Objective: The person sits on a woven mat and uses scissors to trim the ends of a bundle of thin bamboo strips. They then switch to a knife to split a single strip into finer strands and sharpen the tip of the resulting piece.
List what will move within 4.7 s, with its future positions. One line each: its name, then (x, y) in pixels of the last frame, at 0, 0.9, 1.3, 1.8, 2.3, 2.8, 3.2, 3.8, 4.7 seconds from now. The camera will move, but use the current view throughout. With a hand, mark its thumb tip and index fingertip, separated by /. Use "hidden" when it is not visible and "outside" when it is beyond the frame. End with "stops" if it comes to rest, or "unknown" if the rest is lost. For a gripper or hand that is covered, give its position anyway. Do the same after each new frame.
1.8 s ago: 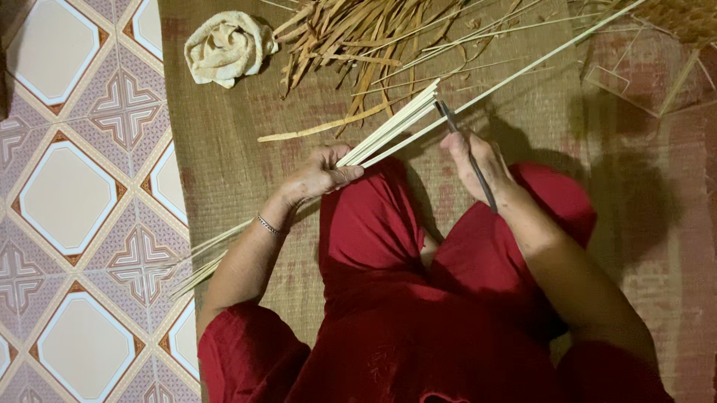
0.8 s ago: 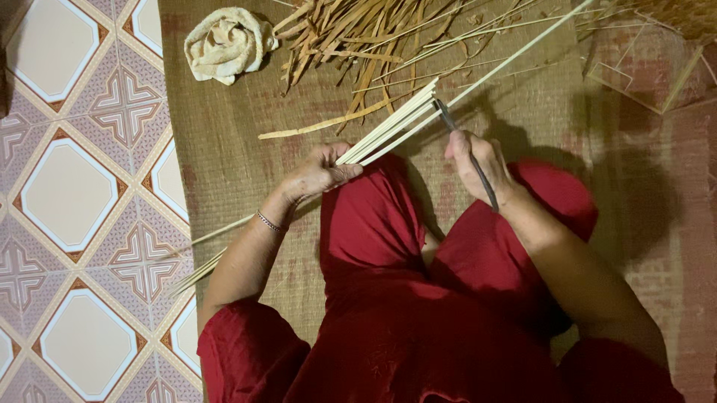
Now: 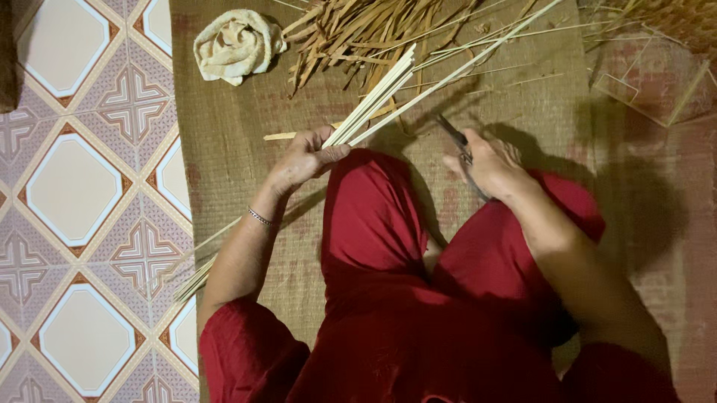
bundle of thin bamboo strips: (316, 159) (315, 165) (318, 171) (333, 174) (335, 182) (331, 174) (326, 157) (283, 166) (245, 203)
single long bamboo strip: (381, 123) (395, 125) (431, 117) (429, 124) (442, 163) (434, 138) (443, 141) (441, 149) (431, 118)
left hand: (347, 149)/(344, 154) (347, 160)/(344, 163) (351, 166)/(351, 164) (369, 169)/(369, 170) (363, 182)/(365, 184) (360, 164)/(359, 173) (356, 150)/(362, 143) (352, 122)/(340, 125) (429, 118)/(438, 123)
right hand: (448, 157)/(464, 154) (468, 95)/(470, 80) (458, 107)/(474, 110) (463, 96)/(481, 101) (479, 157)/(485, 156) (481, 120)/(484, 119) (491, 117)/(495, 118) (481, 136)/(496, 121) (483, 102)/(490, 102)

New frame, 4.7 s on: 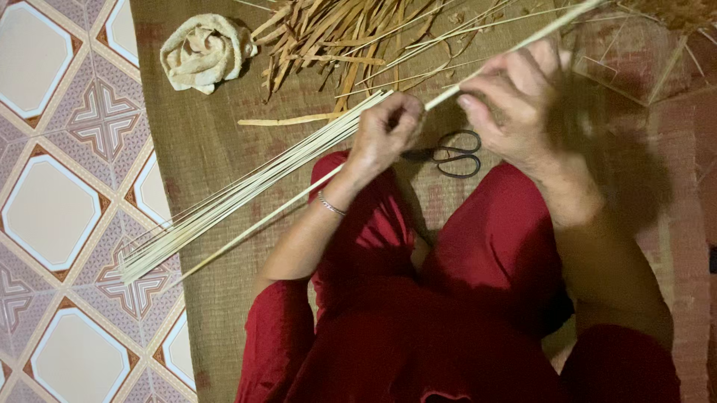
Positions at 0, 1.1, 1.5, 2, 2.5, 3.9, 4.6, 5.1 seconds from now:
black metal scissors: (445, 154) (468, 152) (511, 111) (430, 148) (427, 156) (432, 154) (435, 153) (524, 88)
single long bamboo strip: (414, 113) (370, 138) (363, 124) (388, 130) (387, 141) (382, 148) (301, 212) (328, 153)
left hand: (413, 114)/(421, 118) (389, 119)/(393, 121) (383, 106)/(385, 106) (400, 129)/(403, 131) (400, 136)/(404, 133) (402, 136)/(406, 133) (404, 141)/(404, 148) (393, 125)/(390, 124)
right hand: (463, 94)/(469, 94) (471, 166)/(466, 148) (520, 102)/(486, 112) (417, 147)/(421, 149) (415, 150)/(417, 150) (418, 142)/(418, 152) (427, 144)/(425, 156) (506, 80)/(506, 84)

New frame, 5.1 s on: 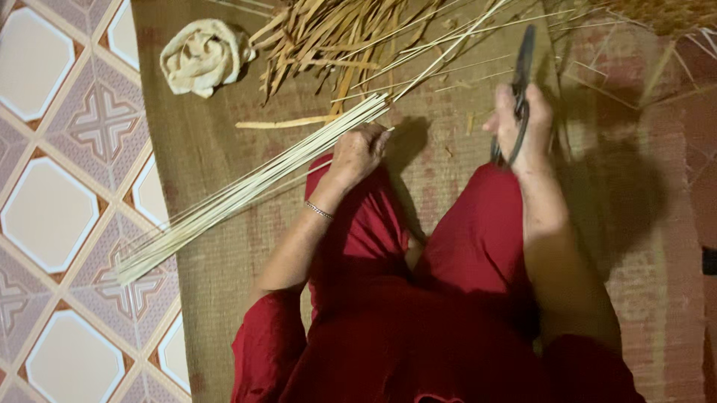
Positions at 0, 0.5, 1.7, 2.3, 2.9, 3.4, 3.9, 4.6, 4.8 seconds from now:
black metal scissors: (519, 98) (498, 133) (536, 142) stops
single long bamboo strip: (323, 165) hidden (323, 148) (409, 129) (466, 85) (474, 48) outside outside outside
cut length of bamboo strip: (450, 48) (450, 48) (603, 16) (462, 138) (481, 23) outside outside outside outside
left hand: (388, 136)/(385, 134) (402, 104)/(403, 99) (466, 165)/(495, 135) (534, 247)/(546, 233) (558, 247)/(599, 232) (524, 169)/(534, 155) (635, 202)/(653, 196) (690, 105)/(693, 104) (658, 131)/(661, 127)
right hand: (500, 89)/(501, 93) (474, 145)/(513, 115) (519, 90)/(524, 68) (465, 140)/(448, 135) (479, 138)/(463, 114) (566, 186)/(569, 170) (579, 235)/(573, 224) (625, 220)/(588, 181) (632, 203)/(592, 162)

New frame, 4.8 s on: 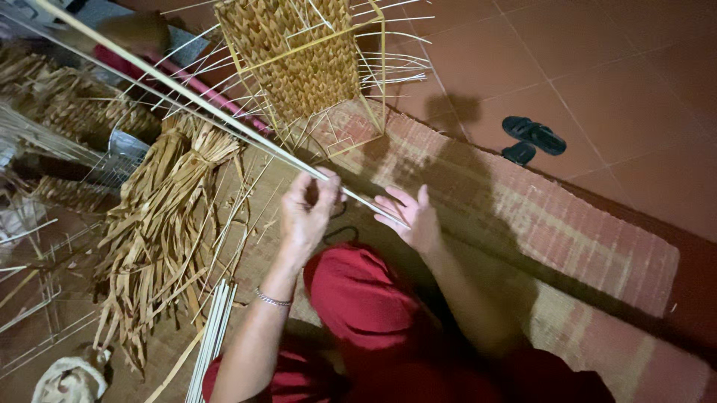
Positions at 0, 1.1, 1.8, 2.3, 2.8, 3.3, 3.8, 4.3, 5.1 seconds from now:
single long bamboo strip: (218, 115) (294, 157) (246, 199) (253, 191) (248, 209) (237, 227) (194, 340) (210, 316) (232, 279)
cut length of bamboo strip: (207, 118) (299, 133) (242, 189) (252, 174) (255, 183) (242, 199) (224, 249) (258, 231) (269, 210)
left hand: (336, 180)/(336, 177) (273, 248)/(284, 232) (272, 218)/(271, 218) (262, 254)/(265, 250) (210, 348)/(210, 356) (237, 256)/(222, 248) (209, 284)/(204, 280) (224, 300)/(218, 299) (224, 297)/(220, 288)
right hand: (426, 186)/(388, 190) (297, 153)/(285, 135) (221, 188)/(210, 181) (236, 175)/(229, 169) (232, 225)/(233, 231) (229, 336)/(230, 340) (284, 251)/(277, 248) (344, 228)/(342, 220) (334, 224)/(334, 212)

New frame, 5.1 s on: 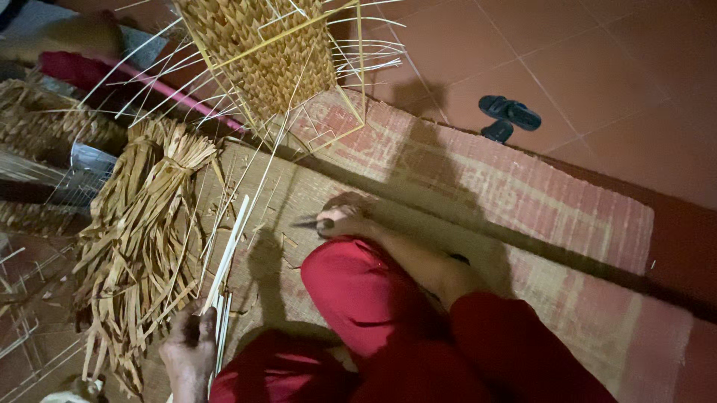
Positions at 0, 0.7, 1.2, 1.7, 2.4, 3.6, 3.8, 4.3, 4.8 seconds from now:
black metal scissors: (325, 223) (245, 246) (227, 272) (245, 276) (240, 283) (242, 296) (243, 297) (242, 299) (234, 307)
single long bamboo strip: (213, 294) outside outside outside outside outside outside outside outside
cut length of bamboo strip: (247, 218) (194, 293) (205, 312) (224, 316) (210, 326) (224, 346) (226, 345) (216, 340) (206, 345)
left hand: (206, 314)/(201, 305) (179, 362)/(174, 359) (192, 371)/(187, 369) (209, 383)/(202, 379) outside/(196, 400) (217, 399)/(216, 389) (217, 400)/(215, 390) outside/(212, 395) outside/(204, 399)
right hand: (317, 226)/(316, 214) (266, 229)/(253, 227) (252, 249)/(245, 247) (261, 253)/(264, 265) (250, 258)/(256, 270) (253, 274)/(269, 281) (256, 276)/(267, 281) (255, 280)/(269, 284) (248, 271)/(255, 290)

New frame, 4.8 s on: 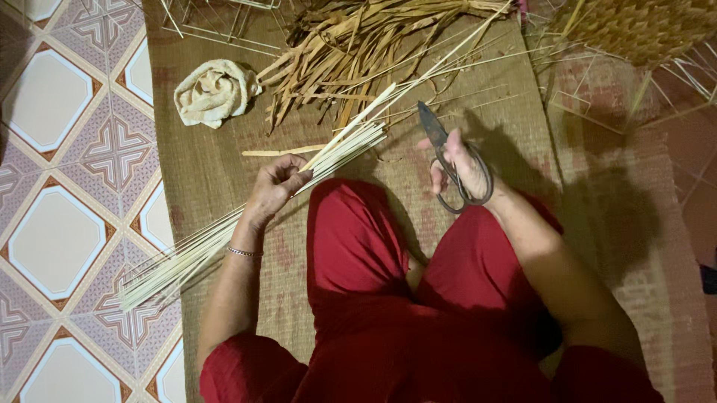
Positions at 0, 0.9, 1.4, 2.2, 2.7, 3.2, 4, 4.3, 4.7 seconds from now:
black metal scissors: (449, 157) (443, 132) (423, 154) (405, 164) (398, 175) (400, 170) (398, 179) (401, 181) (438, 177)
single long bamboo strip: (278, 193) (335, 186) (374, 178) (367, 162) (368, 170) (364, 167) (360, 164) (366, 165) (372, 165)
cut length of bamboo strip: (347, 139) (385, 144) (411, 139) (393, 130) (389, 132) (388, 132) (380, 122) (388, 128) (398, 127)
left hand: (310, 176)/(310, 170) (356, 179)/(357, 180) (387, 174)/(387, 176) (376, 162)/(376, 161) (383, 164)/(379, 165) (378, 160)/(373, 162) (374, 150)/(370, 152) (380, 156)/(378, 160) (389, 152)/(382, 157)
right hand: (460, 135)/(420, 147) (458, 137)/(419, 122) (439, 163)/(403, 141) (423, 162)/(405, 177) (409, 170)/(399, 187) (417, 171)/(406, 187) (421, 192)/(396, 185) (420, 191)/(385, 185) (466, 187)/(400, 161)

